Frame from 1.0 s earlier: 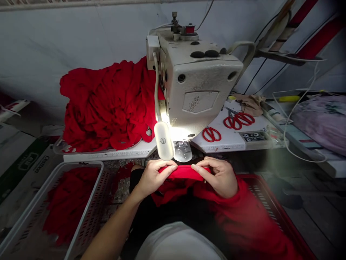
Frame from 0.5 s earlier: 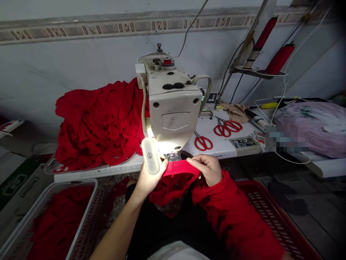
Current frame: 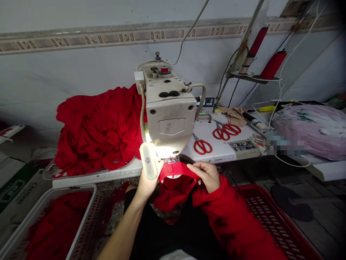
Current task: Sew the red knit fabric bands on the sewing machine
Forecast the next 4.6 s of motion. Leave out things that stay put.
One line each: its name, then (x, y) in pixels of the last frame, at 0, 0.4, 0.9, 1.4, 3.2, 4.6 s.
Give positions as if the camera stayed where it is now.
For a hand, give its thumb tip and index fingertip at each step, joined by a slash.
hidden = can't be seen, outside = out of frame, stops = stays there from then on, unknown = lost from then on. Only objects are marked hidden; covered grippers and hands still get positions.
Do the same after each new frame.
red knit fabric band: (176, 173) (163, 184) (171, 201) (178, 210) (175, 177) (172, 205)
left hand: (162, 162)/(163, 162) (150, 173)/(147, 178) (167, 205)/(165, 208) (175, 203)/(174, 205) (160, 172)/(160, 176) (168, 215)/(165, 225)
right hand: (189, 165)/(191, 172) (183, 182)/(183, 188) (172, 200)/(175, 213) (181, 203)/(184, 208) (192, 169)/(192, 174) (180, 186)/(178, 183)

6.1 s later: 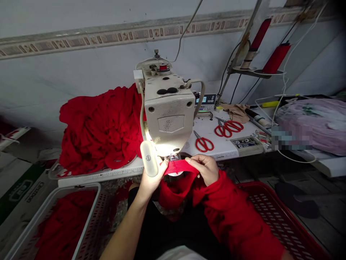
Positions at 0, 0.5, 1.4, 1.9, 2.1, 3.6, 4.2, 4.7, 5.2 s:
red knit fabric band: (178, 173) (175, 173) (183, 206) (184, 216) (180, 202) (175, 174) (171, 177) hidden hidden
right hand: (186, 158)/(189, 166) (190, 167)/(190, 170) (175, 214)/(187, 225) (182, 213)/(185, 218) (183, 193)/(186, 200) (192, 167)/(192, 170) (166, 186)/(163, 191) unknown

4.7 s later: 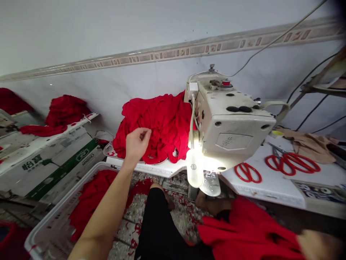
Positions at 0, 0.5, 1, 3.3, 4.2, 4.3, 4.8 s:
red knit fabric band: hidden hidden (169, 192) (207, 205) (208, 192) (204, 194) (197, 194)
left hand: (150, 130)/(151, 131) (146, 110)/(145, 113) (164, 167)/(162, 165) (201, 186)/(197, 192) (198, 173)/(198, 173) (197, 184)/(193, 187) (190, 187)/(186, 195)

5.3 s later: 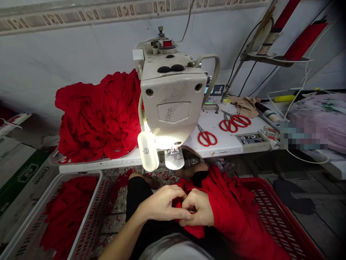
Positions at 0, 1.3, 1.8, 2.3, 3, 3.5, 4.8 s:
red knit fabric band: (189, 217) (179, 170) (176, 167) (164, 181) (176, 184) (175, 198) (179, 168)
right hand: (181, 224)/(195, 222) (188, 153)/(188, 159) (190, 158)/(190, 165) (159, 214)/(158, 206) (196, 169)/(195, 169) (180, 185)/(182, 191) (191, 153)/(191, 159)

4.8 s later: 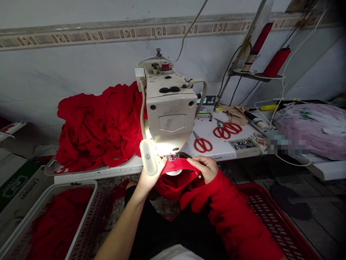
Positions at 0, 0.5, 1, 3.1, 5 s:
red knit fabric band: (177, 173) (165, 177) (174, 197) (170, 175) hidden
right hand: (188, 159)/(188, 164) (183, 181)/(183, 187) (174, 197)/(179, 209) (189, 166)/(188, 170) (158, 216)/(164, 215)

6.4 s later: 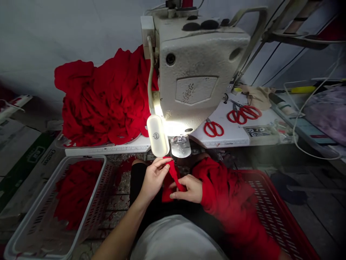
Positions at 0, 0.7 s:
red knit fabric band: (172, 181) (182, 184)
left hand: (170, 166)/(172, 162) (179, 175)/(181, 170)

